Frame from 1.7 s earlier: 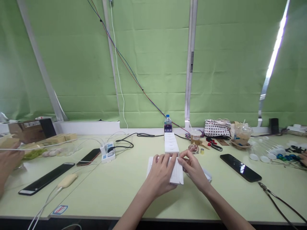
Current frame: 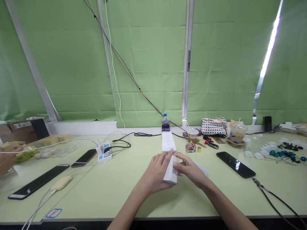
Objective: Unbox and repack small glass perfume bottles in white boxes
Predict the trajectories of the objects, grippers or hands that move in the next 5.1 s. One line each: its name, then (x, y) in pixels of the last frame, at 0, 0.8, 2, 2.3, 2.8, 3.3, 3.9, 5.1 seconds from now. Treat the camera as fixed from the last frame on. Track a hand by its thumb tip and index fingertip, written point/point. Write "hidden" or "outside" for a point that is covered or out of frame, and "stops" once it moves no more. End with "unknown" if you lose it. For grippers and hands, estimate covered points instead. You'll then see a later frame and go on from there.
left hand: (172, 181)/(174, 151) (172, 184)/(175, 160) (172, 181)/(172, 152) (170, 182)/(175, 153) (174, 185)/(172, 150) (169, 180)/(170, 149) (172, 179)/(172, 152) (173, 177)/(172, 155)
right hand: (174, 163)/(168, 157) (172, 160)/(166, 160) (170, 164)/(167, 159) (174, 158)/(169, 159) (178, 156)/(168, 156) (167, 180)/(167, 158) (171, 161)/(167, 158) (170, 165)/(167, 151)

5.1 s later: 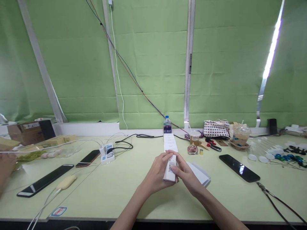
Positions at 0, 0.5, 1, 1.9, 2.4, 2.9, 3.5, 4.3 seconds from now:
white perfume box with barcode: (169, 168) (166, 167) (164, 157) (170, 162) (175, 173) (172, 178) (173, 182) (174, 181)
left hand: (175, 178)/(174, 155) (169, 171)/(175, 154) (166, 173)/(170, 149) (170, 172)/(172, 154) (175, 180)/(179, 170) (171, 180)/(172, 164) (172, 186)/(171, 173) (171, 170)/(169, 174)
right hand: (172, 165)/(169, 151) (169, 172)/(168, 154) (171, 167)/(171, 158) (177, 158)/(176, 150) (180, 157)/(182, 169) (180, 159)/(177, 159) (176, 170)/(175, 172) (178, 182)/(180, 166)

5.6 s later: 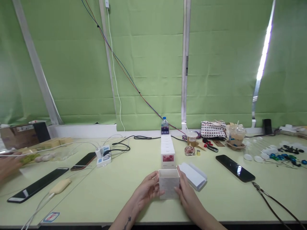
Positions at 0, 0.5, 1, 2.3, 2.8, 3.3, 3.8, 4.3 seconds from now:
white perfume box with barcode: (169, 183) (169, 178) (167, 177) (162, 176) stops
white cardboard box insert: (193, 176) (193, 176) (189, 174) (178, 186) (180, 185) (170, 188) (176, 213) (170, 218)
left hand: (162, 176)/(163, 175) (155, 167)/(156, 161) (164, 181)/(155, 160) (195, 203)/(175, 161) (196, 209)/(181, 168) (189, 208)/(181, 169) (171, 213)/(199, 205) (174, 222)/(193, 206)
right hand: (177, 185)/(176, 167) (179, 186)/(177, 168) (189, 182)/(194, 170) (178, 202)/(183, 168) (181, 205)/(181, 168) (193, 197)/(185, 176) (199, 194)/(189, 192) (189, 190)/(192, 205)

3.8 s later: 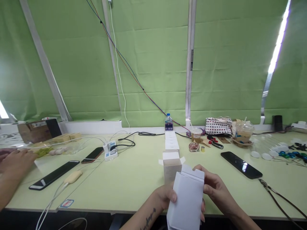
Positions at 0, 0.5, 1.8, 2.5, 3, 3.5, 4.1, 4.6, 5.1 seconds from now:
white perfume box with barcode: (172, 171) (172, 171) (172, 174) (172, 176) (171, 175) (171, 176) (172, 175) (173, 181) (172, 181)
white cardboard box insert: (187, 199) (183, 202) (176, 153) (175, 157) (171, 165) (171, 169) (172, 169) (172, 172) (172, 171)
left hand: (177, 203)/(203, 197) (180, 212)/(198, 198) (167, 177)/(166, 165) (167, 177)/(164, 166) (166, 176)/(163, 162) (165, 175)/(168, 164) (169, 176)/(169, 171) (169, 178)/(168, 175) (167, 173)/(168, 175)
right hand: (204, 186)/(194, 185) (194, 182)/(197, 197) (185, 143)/(184, 148) (186, 148)/(182, 153) (178, 165)/(176, 171) (184, 174)/(176, 168) (183, 171)/(177, 171) (182, 174)/(174, 173) (179, 174)/(175, 175)

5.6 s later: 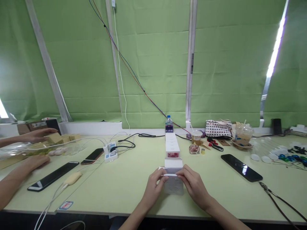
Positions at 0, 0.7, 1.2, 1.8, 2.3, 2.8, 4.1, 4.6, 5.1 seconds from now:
white perfume box with barcode: (174, 183) (174, 174) stops
white cardboard box insert: (173, 173) (173, 164) stops
small glass perfume bottle: (194, 149) (194, 149) (193, 149) (203, 170) (204, 173) (204, 171) (203, 172) (204, 173) (204, 174)
left hand: (168, 175)/(166, 182) (169, 172)/(170, 166) (171, 184)/(170, 177) (208, 183)/(205, 163) (201, 180)/(202, 171) (203, 178)/(202, 171) (201, 174)/(203, 168) (202, 176)/(206, 166) (204, 175)/(208, 166)
right hand: (181, 174)/(177, 178) (198, 147)/(198, 142) (194, 150)/(194, 149) (204, 173)/(199, 169) (212, 179)/(209, 173) (220, 171)/(217, 167) (214, 175)/(213, 179) (204, 162)/(202, 162) (207, 161)/(204, 162)

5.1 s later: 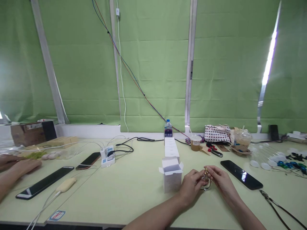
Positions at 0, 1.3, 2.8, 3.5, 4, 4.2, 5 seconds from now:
small gold perfume cap: hidden hidden hidden (216, 169) (205, 170) stops
left hand: (205, 182)/(209, 173) (206, 184)/(207, 175) (207, 173)/(208, 174) (209, 174)/(208, 174) (209, 175)/(208, 175) (209, 180)/(208, 175) (208, 182)/(209, 174)
right hand: (208, 168)/(204, 168) (207, 172)/(205, 173) (211, 176)/(205, 172) (217, 171)/(217, 167) (208, 171)/(202, 167) (206, 171)/(201, 167) (208, 174)/(203, 169)

